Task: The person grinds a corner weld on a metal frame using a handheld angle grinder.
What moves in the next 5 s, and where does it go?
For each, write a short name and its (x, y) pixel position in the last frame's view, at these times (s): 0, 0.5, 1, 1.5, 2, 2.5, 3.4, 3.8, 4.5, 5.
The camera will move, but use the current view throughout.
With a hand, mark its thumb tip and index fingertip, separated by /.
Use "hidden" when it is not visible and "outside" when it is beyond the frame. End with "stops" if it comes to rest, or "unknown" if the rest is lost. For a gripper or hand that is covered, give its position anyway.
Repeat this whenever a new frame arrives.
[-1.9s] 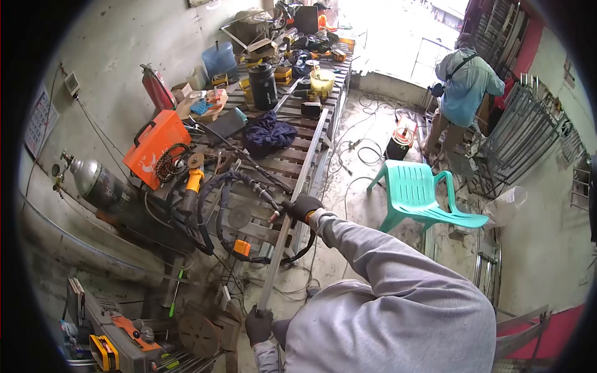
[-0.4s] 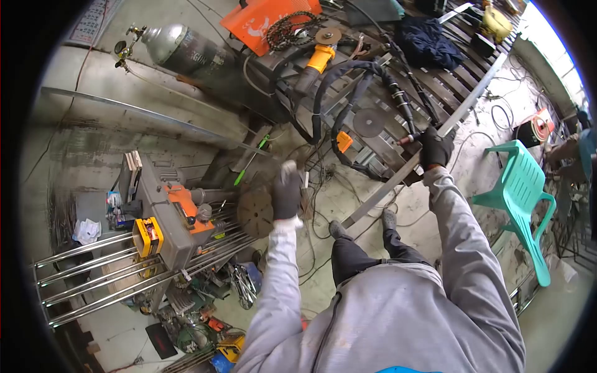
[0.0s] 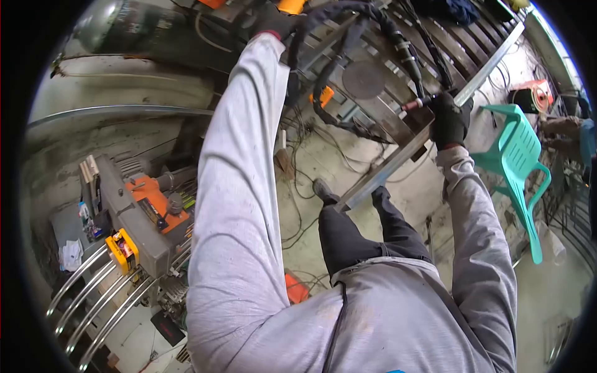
long steel bar: (442, 117) (439, 114) (459, 99) stops
yellow corded angle grinder: (291, 6) (206, 118) (175, 198) (229, 101) (274, 106) (257, 112) (254, 161) (290, 286) (374, 295) (395, 317)
left hand: (293, 13)/(282, 8) (228, 137)/(218, 133) (203, 204)/(196, 198) (234, 128)/(226, 120) (257, 113)/(265, 100) (238, 117)/(254, 105) (259, 68)/(268, 56) (269, 268)/(310, 226) (343, 299)/(350, 278) (353, 314)/(359, 302)
right hand: (436, 94)/(437, 98) (440, 92)/(440, 100) (453, 108)/(484, 104) (325, 98)/(316, 105) (276, 122)/(288, 98) (263, 129)/(263, 106) (262, 152)/(260, 165) (288, 283)/(296, 278) (381, 305)/(369, 296) (395, 320)/(389, 301)

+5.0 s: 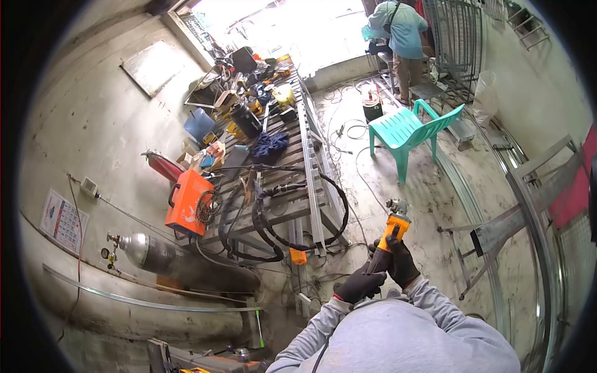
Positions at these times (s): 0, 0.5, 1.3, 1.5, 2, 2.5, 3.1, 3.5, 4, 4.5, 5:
yellow corded angle grinder: (392, 235) (394, 239) (398, 235) (399, 232) (381, 224) (399, 197) (405, 192) (407, 200) (403, 203) (416, 188) (419, 185)
left hand: (384, 275)/(384, 270) (388, 271)/(379, 269) (392, 266)/(381, 263) (397, 263)/(384, 259) (381, 253)/(372, 252) (322, 294)/(320, 290) (259, 364)/(255, 370) (236, 363)/(229, 367) (207, 346)/(195, 359) outside outside/(189, 350)
right hand: (395, 235)/(383, 240) (401, 233)/(385, 237) (409, 230)/(389, 234) (413, 225)/(394, 229) (395, 211)/(385, 221) (403, 184)/(389, 197) (409, 180)/(396, 191) (409, 187)/(397, 199) (405, 191)/(393, 202) (407, 204)/(410, 196) (423, 178)/(419, 183)

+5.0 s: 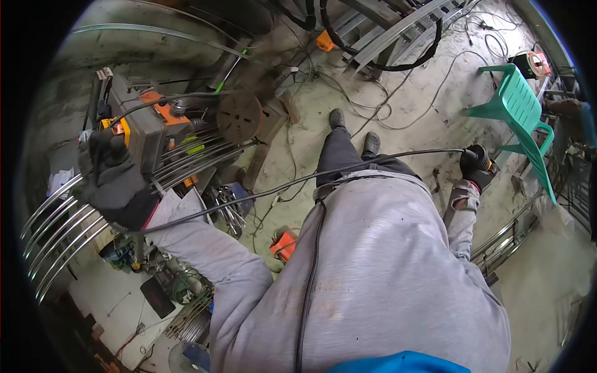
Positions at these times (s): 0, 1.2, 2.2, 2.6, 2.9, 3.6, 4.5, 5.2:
yellow corded angle grinder: (481, 159) (460, 158) (452, 159) (450, 156) (446, 153) (430, 175) (410, 175) (411, 177)
left hand: (74, 200)/(85, 143) (43, 257)/(38, 198) (267, 122)/(271, 126) (284, 103)/(288, 104) (332, 77)/(325, 61) (291, 219)/(288, 217) (272, 176)/(271, 176) (281, 164)/(281, 164)
right hand: (489, 161)/(483, 158) (474, 156)/(462, 153) (464, 156)/(450, 150) (462, 148)/(447, 146) (459, 146)/(443, 144) (439, 164)/(426, 163) (421, 165)/(412, 164) (419, 168)/(409, 167)

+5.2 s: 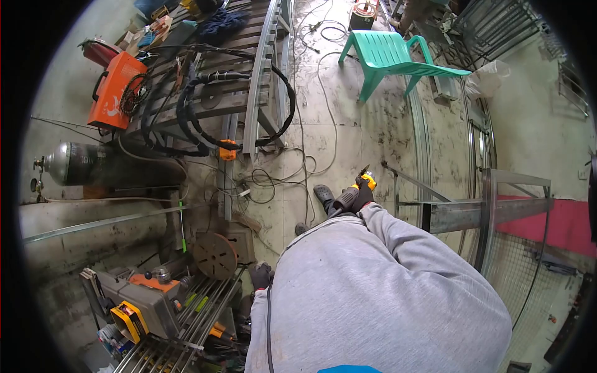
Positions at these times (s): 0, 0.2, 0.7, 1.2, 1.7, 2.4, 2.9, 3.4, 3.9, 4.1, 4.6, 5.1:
left hand: (269, 265)/(268, 265) (273, 271)/(273, 270) (276, 274)/(276, 273) (277, 274)/(276, 273) (277, 274)/(277, 273) (275, 273)/(274, 270) (271, 270)/(271, 267) (275, 271)/(275, 268) (282, 280)/(282, 276) (284, 280)/(284, 276) (284, 278)/(284, 272) (280, 278)/(281, 274)

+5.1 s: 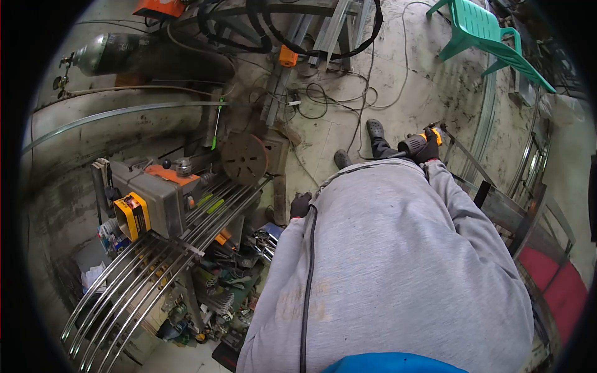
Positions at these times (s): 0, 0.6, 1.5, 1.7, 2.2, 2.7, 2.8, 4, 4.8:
yellow corded angle grinder: (423, 140) (422, 140) (424, 139) (424, 138) (427, 133) (391, 70) (362, 68) outside outside
green plastic chair: (483, 35) (483, 35) (483, 35) (483, 35) (483, 35) (483, 35) (483, 35) (483, 35) (496, 39)
left hand: (309, 198)/(311, 195) (311, 199)/(311, 196) (306, 194)/(306, 192) (306, 193)/(304, 190) (306, 184)/(305, 181) (368, 106)/(367, 94) (391, 110)/(391, 96) outside outside
right hand: (426, 126)/(411, 127) (426, 125)/(409, 127) (433, 124)/(421, 131) (436, 126)/(424, 131) (436, 119)/(425, 120) (404, 72)/(386, 60) (383, 81)/(366, 62) (510, 78)/(493, 85) (528, 65)/(523, 64)

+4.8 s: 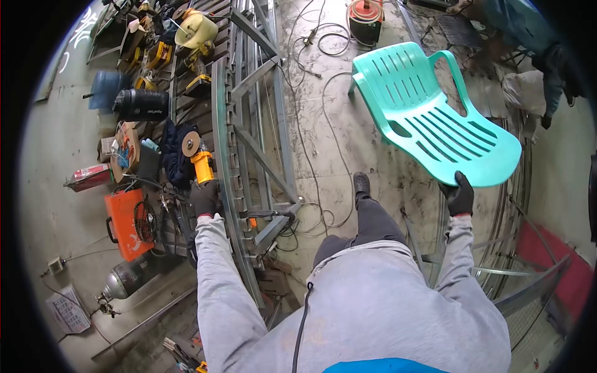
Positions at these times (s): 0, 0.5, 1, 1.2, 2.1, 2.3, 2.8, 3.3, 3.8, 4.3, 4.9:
yellow corded angle grinder: (201, 168) (206, 168) (194, 152) (194, 152) (194, 152) (195, 160) (201, 172) (191, 160) (193, 148) (199, 29) hidden
green plastic chair: (422, 112) (423, 138) (419, 132) (412, 119) stops
left hand: (215, 180)/(208, 179) (211, 180)/(199, 182) (195, 110)/(188, 104) (194, 81)/(189, 75) (208, 98)/(202, 99) (204, 170)/(189, 174) (213, 171)/(199, 185) (212, 168)/(194, 167) (205, 161)/(194, 176) (266, 19)/(264, 23) (308, 49)/(304, 48)
right hand: (460, 173)/(454, 169) (472, 216)/(469, 214) (461, 220)/(459, 229) (411, 182)/(418, 181) (366, 43)/(368, 51) (361, 21)/(360, 29) (346, 26)/(343, 31) (339, 29)/(343, 34) (308, 2)/(313, 9) outside/(319, 1) (303, 33)/(310, 29)

